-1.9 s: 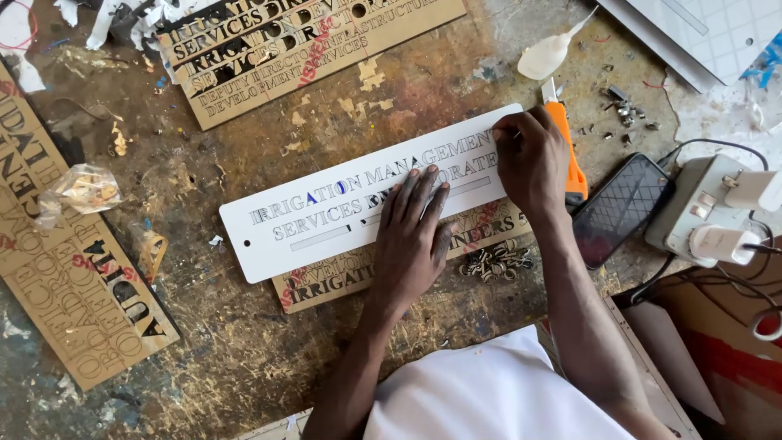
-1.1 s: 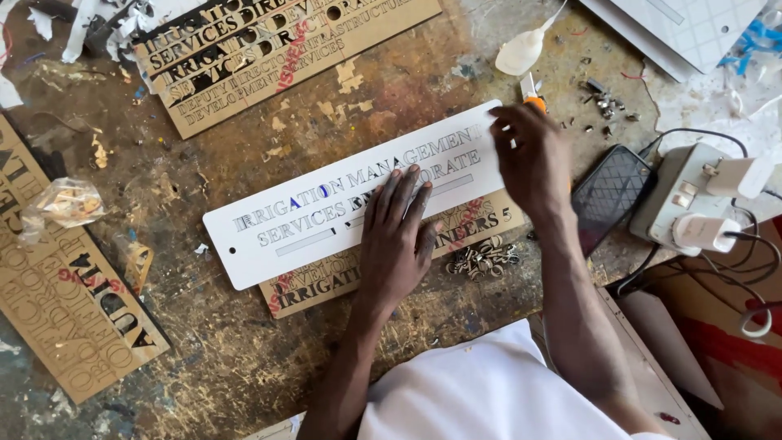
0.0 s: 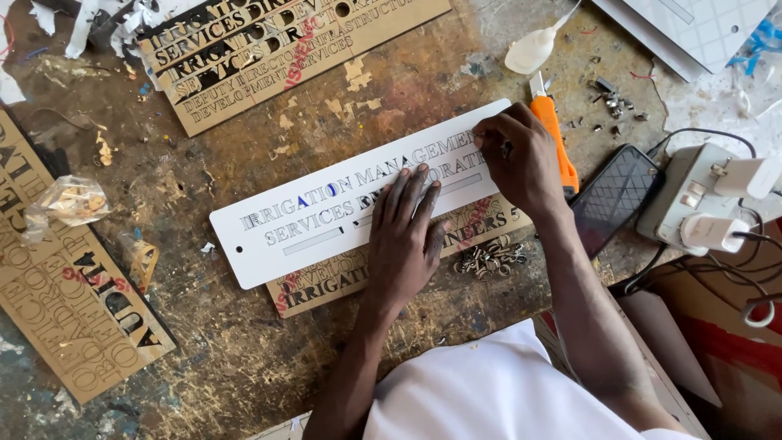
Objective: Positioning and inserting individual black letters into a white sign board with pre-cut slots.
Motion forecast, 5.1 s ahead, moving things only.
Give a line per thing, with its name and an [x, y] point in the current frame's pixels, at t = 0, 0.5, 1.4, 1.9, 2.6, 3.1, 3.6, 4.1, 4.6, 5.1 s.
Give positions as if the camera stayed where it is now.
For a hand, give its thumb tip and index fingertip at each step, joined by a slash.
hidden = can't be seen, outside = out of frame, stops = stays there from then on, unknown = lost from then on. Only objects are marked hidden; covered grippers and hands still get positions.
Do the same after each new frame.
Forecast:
small letter N film piece: [475, 136] [482, 125] [507, 147] [582, 111] hidden hidden hidden hidden hidden hidden
small letter E film piece: [459, 139] [459, 139] [459, 139] [459, 139] [459, 139] [461, 139] [460, 141] [462, 136] [465, 138] [486, 127]
right hand: [476, 136]/[476, 131] [484, 120]/[488, 119] [509, 148]/[508, 143] [591, 118]/[576, 100] [544, 125]/[533, 110] [469, 138]/[462, 136] [465, 140]/[463, 141] [462, 142]/[462, 134] [469, 134]/[470, 133] [491, 121]/[487, 123]

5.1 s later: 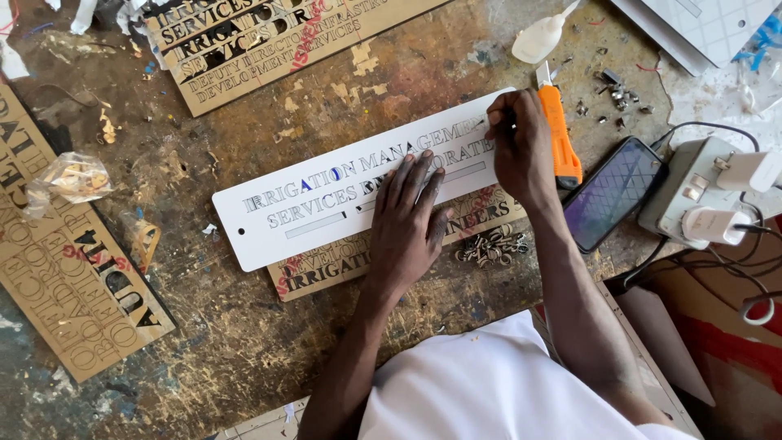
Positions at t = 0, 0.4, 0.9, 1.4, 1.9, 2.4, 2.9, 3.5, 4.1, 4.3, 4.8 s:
small letter E film piece: [491, 115] [594, 86] [613, 102] [603, 95] hidden hidden hidden hidden hidden hidden hidden
small letter M film piece: [452, 132] [452, 132] [452, 132] [452, 132] [452, 132] [452, 132] [452, 132] [445, 132] [448, 134] [445, 136] [475, 120]
right hand: [496, 109]/[492, 111] [599, 92]/[601, 84] [622, 106]/[613, 73] [605, 90]/[599, 73] [586, 95]/[649, 46] [601, 99]/[638, 55] [531, 126]/[522, 112] [453, 130]/[445, 132] [454, 131]/[449, 130] [450, 134]/[445, 132] [486, 117]/[480, 119]

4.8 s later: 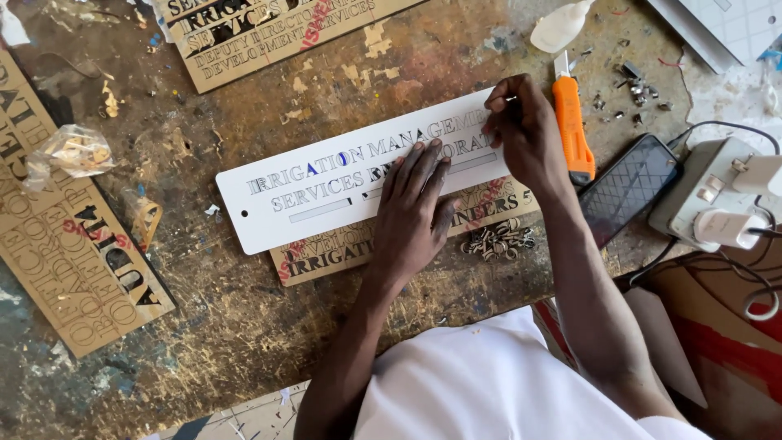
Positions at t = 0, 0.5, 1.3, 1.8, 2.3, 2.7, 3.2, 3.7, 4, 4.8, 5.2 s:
small letter E film piece: [448, 126] [448, 126] [448, 126] [448, 126] [449, 127] [452, 126] [447, 128] [451, 127] [478, 117] [617, 82] [619, 80]
right hand: [500, 104]/[494, 106] [627, 88]/[652, 59] [635, 88]/[653, 60] [544, 123]/[536, 97] [461, 122]/[455, 125] [461, 119]/[455, 122] [456, 128]/[450, 130] [456, 122]/[456, 122] [486, 119]/[485, 116] [626, 80]/[633, 46] [626, 81]/[622, 56]

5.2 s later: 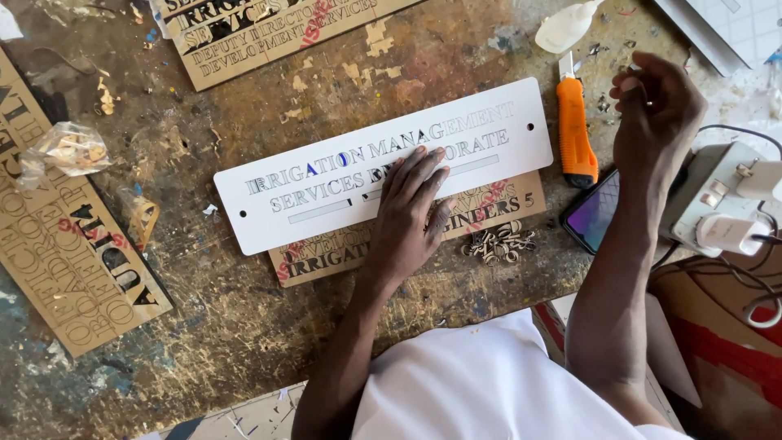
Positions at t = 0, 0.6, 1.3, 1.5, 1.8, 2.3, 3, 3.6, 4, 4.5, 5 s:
small letter G film piece: [436, 131] [436, 131] [435, 134] [435, 134] [433, 132] [482, 128] [637, 83] hidden hidden hidden hidden
left hand: [453, 201]/[446, 168] [453, 201]/[448, 169] [433, 194]/[430, 161] [431, 195]/[429, 164] [432, 194]/[430, 165] [435, 198]/[435, 168] [424, 192]/[428, 164] [390, 181]/[395, 167] [380, 180]/[387, 163] stops
right hand: [631, 85]/[629, 59] [620, 98]/[646, 44] [447, 134]/[439, 136] [446, 134]/[440, 133] [435, 134]/[435, 128] [500, 121]/[491, 112] [644, 92]/[635, 80] [616, 102]/[660, 41] [443, 142]/[434, 132] [429, 133]/[424, 138] [431, 141]/[428, 149]

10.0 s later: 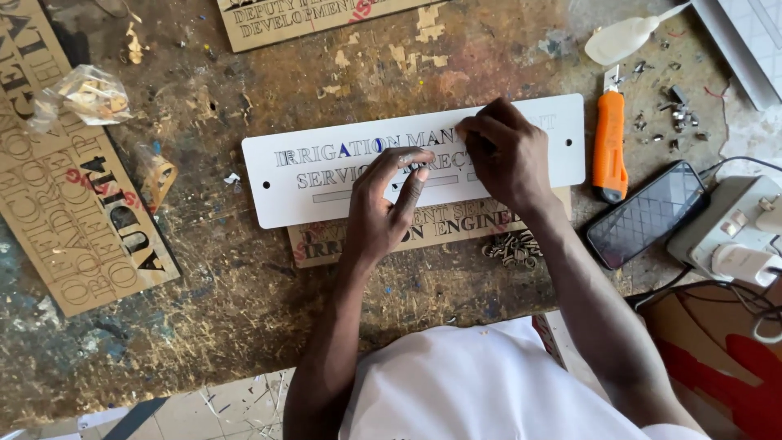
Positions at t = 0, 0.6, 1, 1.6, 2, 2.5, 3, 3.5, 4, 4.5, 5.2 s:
left hand: [423, 173]/[432, 155] [425, 171]/[433, 153] [415, 166]/[424, 140] [411, 164]/[426, 142] [416, 168]/[427, 145] [421, 169]/[429, 146] [421, 170]/[428, 148] [420, 170]/[428, 147] [412, 165]/[410, 137] [414, 167]/[415, 138] [416, 168]/[416, 143]
right hand: [467, 128]/[461, 132] [456, 190]/[443, 191] [449, 206]/[438, 173] [457, 131]/[453, 132] [461, 132]/[455, 136] [463, 133]/[458, 141] [455, 134]/[454, 133] [451, 138]/[450, 144] [442, 134]/[436, 135] [447, 138]/[439, 144] [444, 139]/[435, 145]

